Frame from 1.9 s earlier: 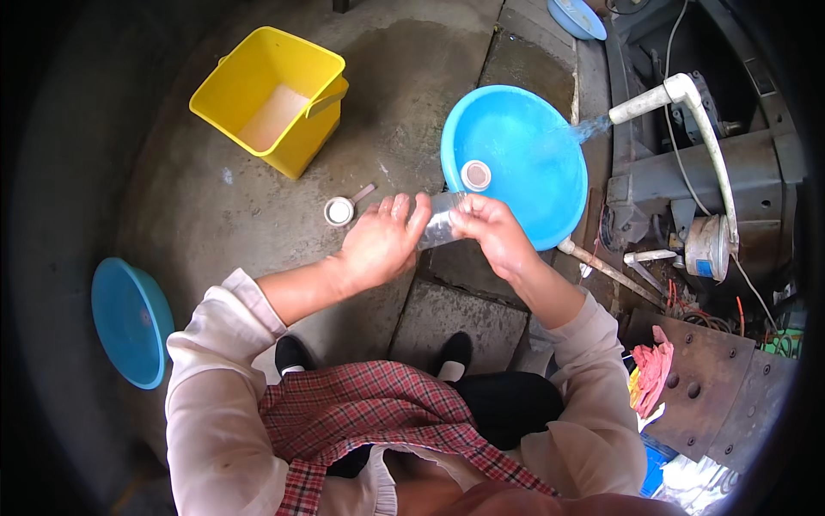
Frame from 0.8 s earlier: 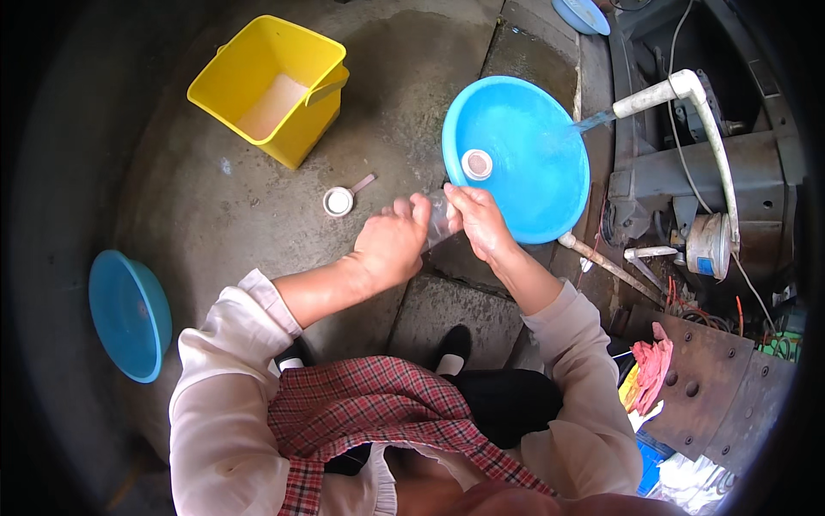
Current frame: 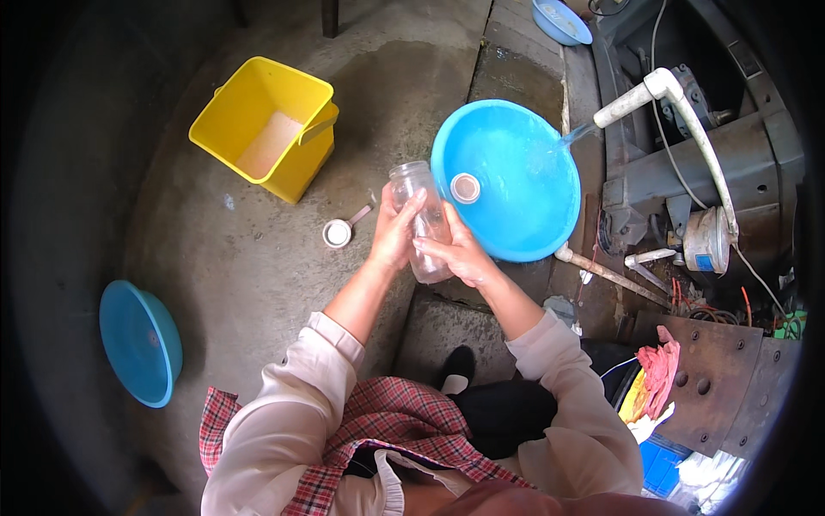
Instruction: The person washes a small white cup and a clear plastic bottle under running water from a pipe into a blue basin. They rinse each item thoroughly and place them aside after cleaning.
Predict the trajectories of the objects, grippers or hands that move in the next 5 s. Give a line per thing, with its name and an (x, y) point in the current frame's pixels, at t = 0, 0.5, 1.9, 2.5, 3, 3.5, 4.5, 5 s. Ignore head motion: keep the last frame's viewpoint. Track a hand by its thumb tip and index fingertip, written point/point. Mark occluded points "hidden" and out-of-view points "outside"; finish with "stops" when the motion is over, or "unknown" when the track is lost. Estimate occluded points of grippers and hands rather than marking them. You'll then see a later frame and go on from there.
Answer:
clear plastic bottle: (421, 222) (397, 205) (423, 228) (430, 230) (439, 227) (452, 238) (283, 248) (283, 248)
left hand: (421, 193)/(413, 181) (366, 181)/(383, 177) (382, 172)/(403, 193) (393, 189)/(415, 184) (425, 218)/(427, 172) (465, 262)/(442, 213) (292, 286)/(279, 280) (457, 192)/(467, 192)
right hand: (417, 239)/(430, 192) (450, 181)/(441, 198) (431, 285)/(441, 230) (436, 295)/(445, 241) (476, 284)/(424, 255) (453, 208)/(461, 224) (477, 214)/(465, 186) (462, 211)/(478, 173)

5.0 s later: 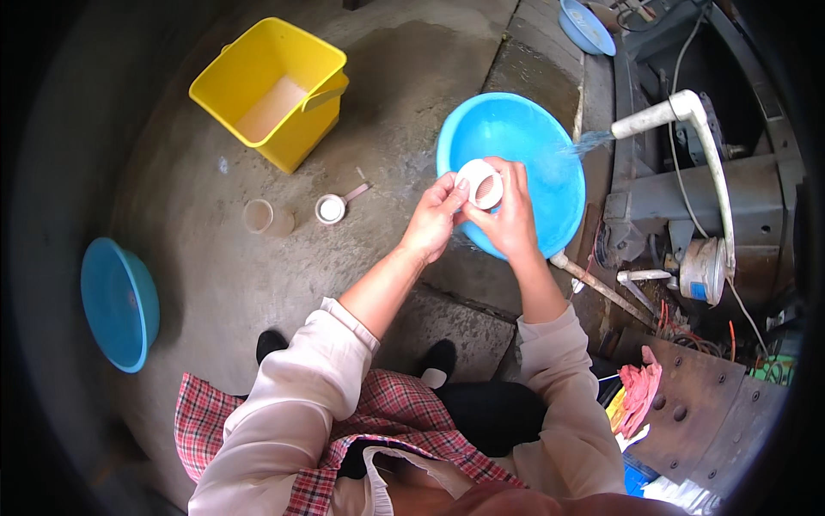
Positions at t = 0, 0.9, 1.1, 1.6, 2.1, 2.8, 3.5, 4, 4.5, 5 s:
small white strainer cup: (480, 184) (447, 241) (447, 241) (449, 221) (449, 234) (446, 230) (452, 230) (452, 237) stops
left hand: (461, 179)/(472, 181) (456, 201)/(461, 222) (456, 199)/(464, 223) (424, 174)/(448, 192) (433, 191)/(441, 217) (410, 182)/(435, 205) (437, 186)/(444, 207) (432, 195)/(440, 213) (429, 186)/(442, 211) (437, 195)/(442, 216)
right hand: (464, 200)/(486, 162) (461, 239)/(459, 220) (461, 245)/(456, 225) (463, 232)/(466, 214) (454, 244)/(458, 227) (454, 245)/(458, 218) (456, 239)/(458, 212) (455, 244)/(459, 220) (457, 236)/(459, 217) (452, 244)/(456, 226)

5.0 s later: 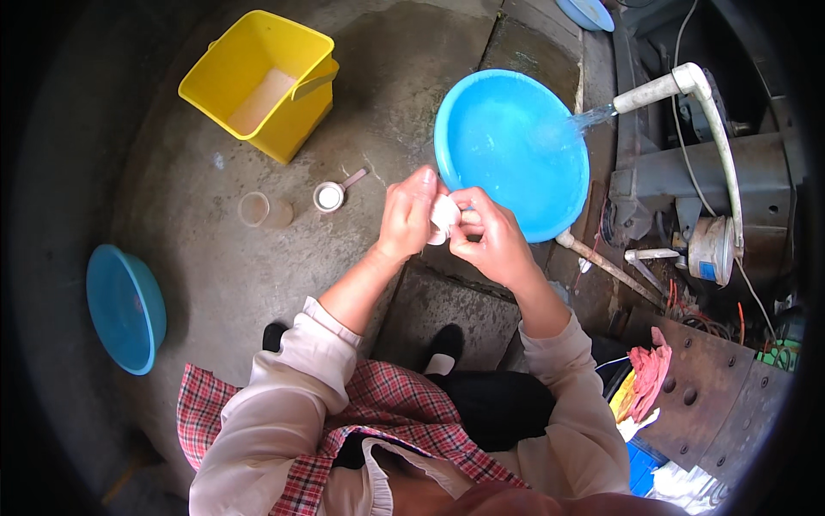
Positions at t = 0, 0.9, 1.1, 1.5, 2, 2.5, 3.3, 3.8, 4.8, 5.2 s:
small white strainer cup: (443, 218) (442, 214) (438, 210) (451, 226) (447, 205) (430, 208) (429, 202) (583, 120) (246, 209) (244, 218)
pink bottle lid with strap: (330, 196) (330, 196) (330, 196) (330, 196) (330, 196) (330, 196) (330, 196) (330, 196) (364, 196) (376, 195)
left hand: (432, 176)/(439, 198) (417, 170)/(438, 193) (404, 167)/(428, 191) (441, 181)/(445, 206) (425, 168)/(443, 174) (420, 170)/(441, 156) (401, 170)/(441, 166) (452, 186)/(466, 186) (386, 199)/(371, 183) (394, 192)/(394, 186)
right hand: (451, 226)/(454, 208) (453, 222)/(455, 193) (452, 223)/(454, 201) (457, 222)/(460, 206) (447, 218)/(457, 181) (447, 195)/(437, 181) (427, 204)/(430, 181) (574, 109)/(586, 115) (286, 223)/(260, 190) (285, 223)/(253, 199)

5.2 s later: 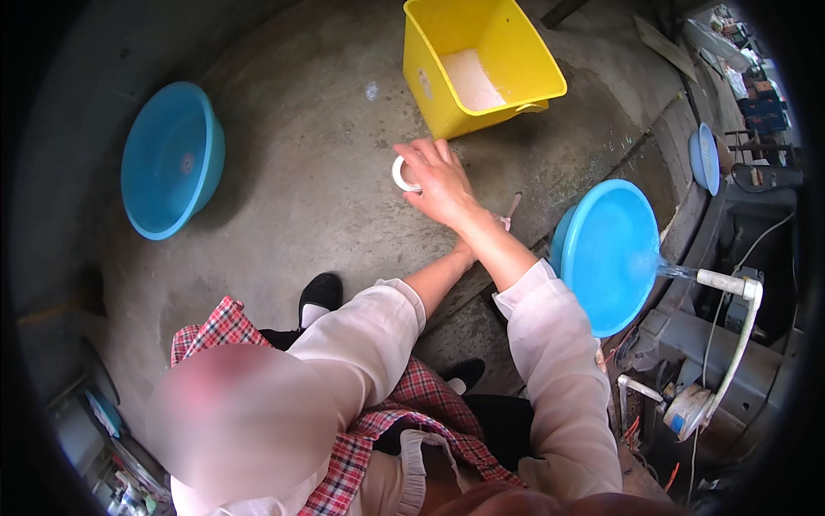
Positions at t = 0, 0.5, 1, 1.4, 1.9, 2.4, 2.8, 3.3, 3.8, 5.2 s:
pink bottle lid with strap: (501, 224) (529, 226) (552, 253) (581, 266) (534, 238) (532, 228) (542, 227) (534, 189) (604, 237) (575, 242)
left hand: (502, 225)/(500, 218) (509, 201)/(528, 211) (526, 220)/(543, 226) (548, 224)/(568, 230) (512, 204)/(522, 216) (531, 211)/(543, 221) (541, 208)/(553, 219) (515, 171)/(538, 180) (558, 191)/(586, 200) (543, 194)/(557, 201)
right hand: (411, 194)/(399, 152) (515, 229)/(525, 206) (538, 219)/(534, 224) (566, 227)/(554, 232) (578, 126)/(577, 105) (490, 138)/(485, 131) (476, 123)/(476, 124) (564, 95)/(553, 98) (556, 244)/(566, 204) (563, 225)/(558, 215)

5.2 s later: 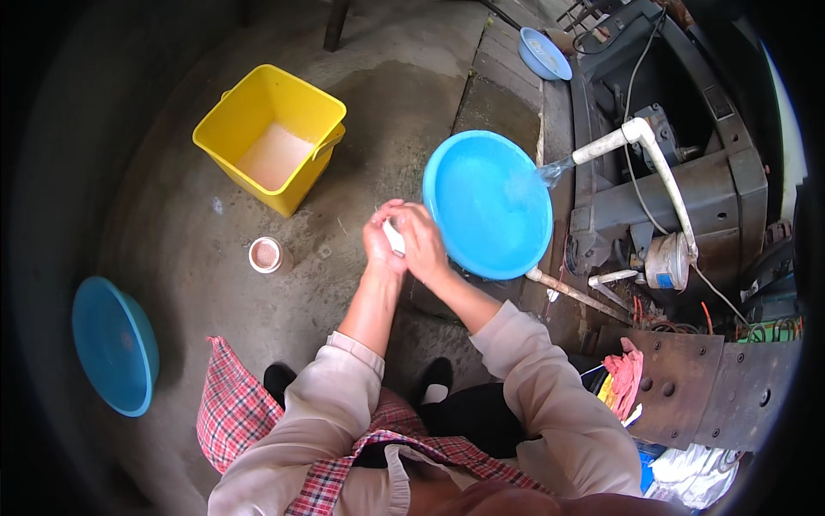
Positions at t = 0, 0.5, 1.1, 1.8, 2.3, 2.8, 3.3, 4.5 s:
pink bottle lid with strap: (393, 237) (433, 232) (424, 236) (414, 240) (422, 224) (414, 227) (407, 218) (427, 229)
left hand: (382, 205)/(396, 203) (418, 211)/(425, 200) (394, 214)/(406, 214) (392, 218)/(415, 218) (404, 210)/(413, 219) (406, 212)/(412, 215) (402, 210)/(415, 214) (411, 209)/(425, 203)
right hand: (398, 224)/(392, 217) (433, 193)/(426, 196) (388, 229)/(382, 215) (399, 214)/(403, 225) (421, 192)/(408, 197) (412, 210)/(404, 204) (425, 203)/(404, 199) (420, 234)/(412, 206)

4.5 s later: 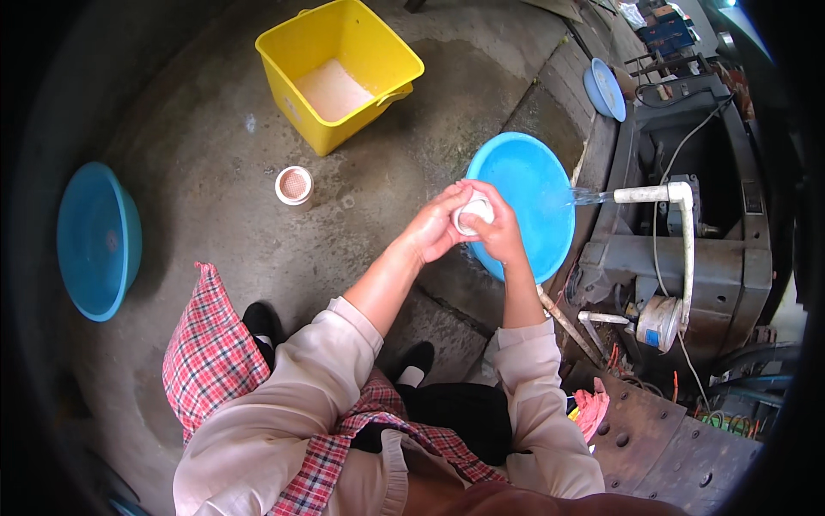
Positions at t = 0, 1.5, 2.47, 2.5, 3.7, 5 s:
clear plastic bottle: (302, 197) (302, 197) (302, 197) (302, 197) (302, 197) (284, 196)
pink bottle lid with strap: (473, 213) (561, 213) hidden hidden (581, 199) hidden
left hand: (465, 187)/(479, 186) (534, 199)/(535, 198) (592, 161)/(597, 177) (593, 160)/(601, 177) (592, 176)/(590, 193) (299, 225)/(298, 171)
right hand: (465, 215)/(465, 184) (581, 193)/(561, 195) (587, 165)/(583, 163) (585, 161)/(580, 159) (580, 200)/(587, 182) (304, 213)/(286, 174)

